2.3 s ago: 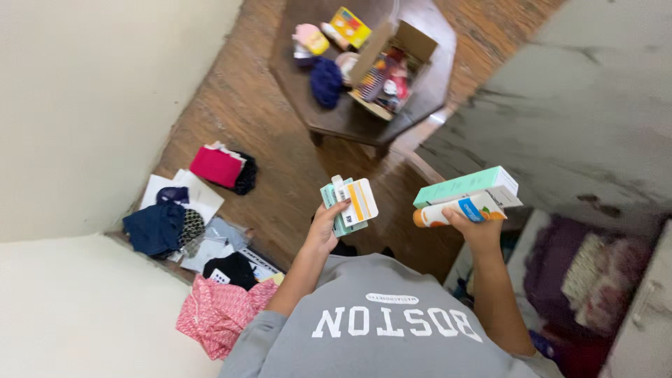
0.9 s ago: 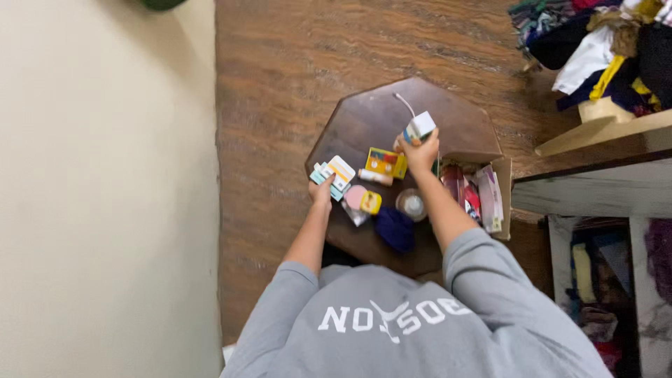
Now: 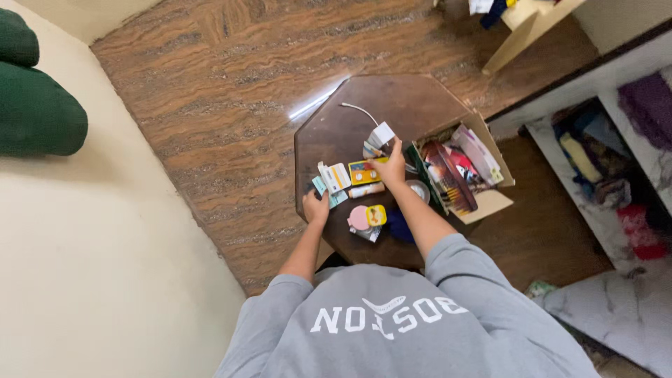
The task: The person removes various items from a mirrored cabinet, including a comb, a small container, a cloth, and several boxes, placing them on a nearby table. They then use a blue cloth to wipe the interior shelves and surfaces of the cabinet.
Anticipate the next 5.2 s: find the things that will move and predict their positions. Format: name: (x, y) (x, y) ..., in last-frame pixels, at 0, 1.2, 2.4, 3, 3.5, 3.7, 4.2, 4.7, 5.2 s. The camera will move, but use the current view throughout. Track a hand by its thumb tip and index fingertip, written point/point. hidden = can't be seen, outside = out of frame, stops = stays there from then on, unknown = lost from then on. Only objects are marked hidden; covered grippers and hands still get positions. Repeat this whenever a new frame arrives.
bunch of small white, orange and teal boxes: (332, 183) (394, 177) hidden hidden hidden hidden hidden hidden hidden
mint green box and white-orange tube: (379, 141) (443, 135) hidden hidden hidden hidden hidden hidden hidden
dark blue cloth: (399, 225) (464, 237) outside outside outside outside outside outside outside
left hand: (327, 187)/(314, 186) (473, 228)/(470, 205) outside outside outside outside outside outside outside
right hand: (370, 158)/(395, 135) (461, 252)/(467, 242) outside outside outside outside outside outside outside

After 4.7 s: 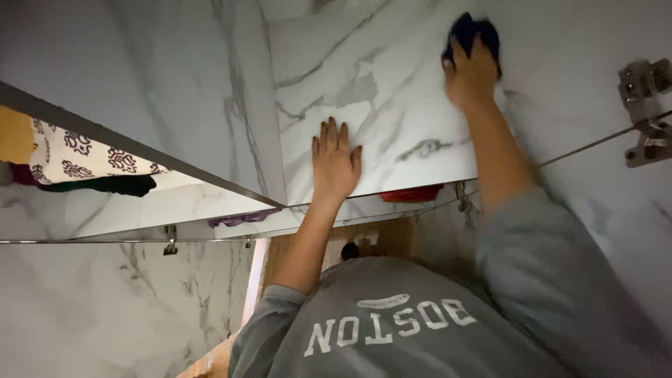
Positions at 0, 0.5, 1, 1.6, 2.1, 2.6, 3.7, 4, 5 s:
dark blue cloth: (471, 43) (447, 75) (372, 48) (416, 6) (433, 31) (309, 37) (380, 22) (390, 13) hidden
left hand: (358, 149)/(342, 124) (359, 151)/(340, 124) (361, 151)/(339, 122) (356, 154)/(334, 124) (358, 152)/(336, 124) (340, 156)/(327, 124) (323, 34)/(296, 17) (336, 43)/(321, 26) outside
right hand: (447, 61)/(456, 36) (424, 95)/(432, 75) (370, 73)/(372, 58) (397, 21)/(406, 7) (414, 58)/(421, 48) (308, 66)/(309, 50) (372, 48)/(369, 30) (378, 41)/(378, 24) (294, 173)/(294, 162)

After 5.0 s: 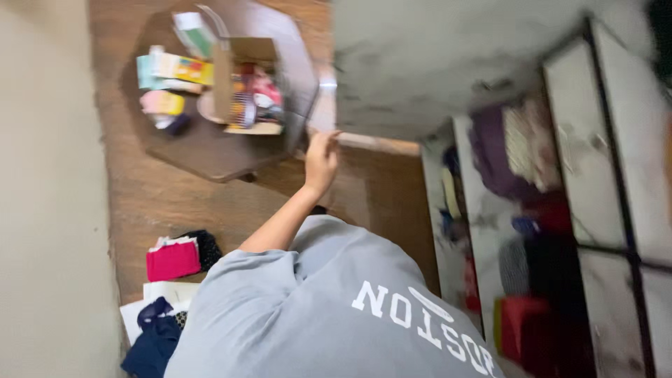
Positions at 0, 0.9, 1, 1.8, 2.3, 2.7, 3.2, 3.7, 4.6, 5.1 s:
dark blue cloth: hidden (285, 155) (289, 156) (477, 240) outside outside outside outside outside outside
small pale scrap: hidden (193, 125) (197, 119) (210, 107) hidden hidden hidden hidden hidden hidden
left hand: (333, 146)/(338, 133) (221, 132)/(210, 124) (223, 129)/(208, 119) (413, 204)/(420, 197) (628, 340)/(662, 346) outside outside outside outside (624, 230)/(611, 222)
right hand: (634, 275)/(654, 278) (286, 155)/(287, 145) (291, 156)/(292, 147) (475, 244)/(500, 246) outside outside outside outside outside outside

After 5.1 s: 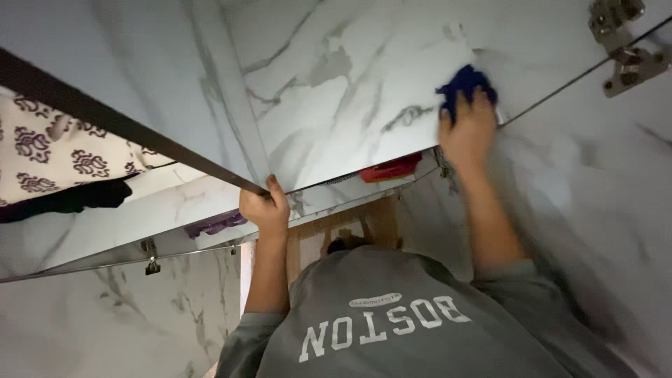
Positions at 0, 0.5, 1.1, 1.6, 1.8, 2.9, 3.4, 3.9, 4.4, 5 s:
dark blue cloth: (467, 91) (340, 167) (443, 109) (527, 62) (505, 59) (415, 12) outside outside outside outside
left hand: (272, 176)/(266, 183) (272, 177)/(267, 183) (274, 194)/(247, 195) (388, 142)/(373, 119) (389, 114)/(371, 84) (416, 90)/(416, 68) (416, 83)/(416, 60) (414, 87)/(414, 64) (431, 124)/(428, 100) (418, 95)/(407, 73)
right hand: (443, 114)/(459, 91) (357, 161)/(347, 149) (434, 125)/(428, 112) (498, 78)/(517, 59) (463, 77)/(486, 56) (423, 28)/(416, 22) outside outside outside outside

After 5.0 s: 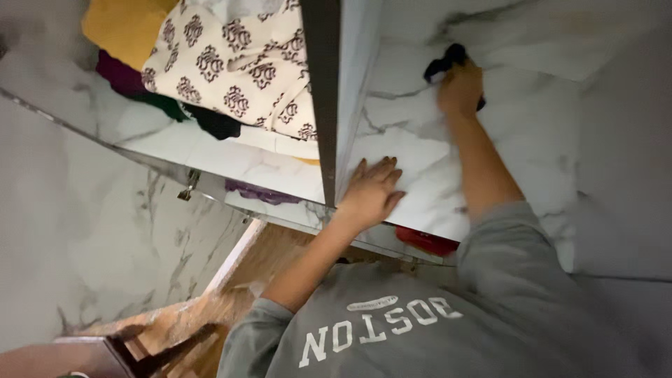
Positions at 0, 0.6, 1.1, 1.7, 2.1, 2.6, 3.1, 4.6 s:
dark blue cloth: (452, 69) (438, 77) (419, 72) (406, 94) (414, 107) (429, 46) (386, 121) (549, 175)
left hand: (403, 198)/(401, 175) (416, 201)/(408, 178) (417, 203)/(407, 177) (421, 205)/(407, 179) (416, 201)/(401, 183) (424, 206)/(409, 181) (421, 199)/(410, 153) (364, 173)/(333, 155)
right hand: (441, 77)/(442, 71) (402, 67)/(397, 53) (425, 73)/(425, 60) (395, 91)/(391, 81) (429, 105)/(425, 96) (411, 55)/(419, 53) (385, 131)/(379, 122) (529, 182)/(556, 165)

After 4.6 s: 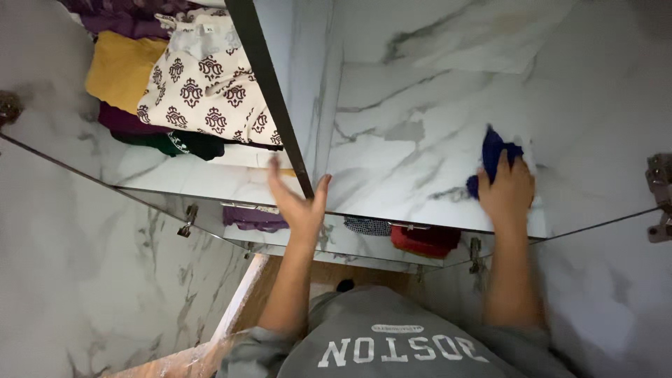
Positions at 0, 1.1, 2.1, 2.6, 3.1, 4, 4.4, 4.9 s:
dark blue cloth: (495, 161) (517, 168) (521, 173) (346, 176) (513, 191) (391, 167) (357, 165) (484, 167)
left hand: (321, 178)/(288, 164) (321, 179)/(296, 161) (316, 178)/(302, 168) (318, 174)/(295, 160) (315, 178)/(298, 162) (305, 194)/(304, 178) (307, 196)/(309, 178) (306, 200)/(305, 186)
right hand: (479, 169)/(499, 150) (504, 181)/(523, 169) (515, 176)/(535, 168) (367, 193)/(361, 185) (489, 200)/(512, 188) (400, 188)/(403, 176) (355, 194)/(362, 182) (473, 184)/(481, 177)

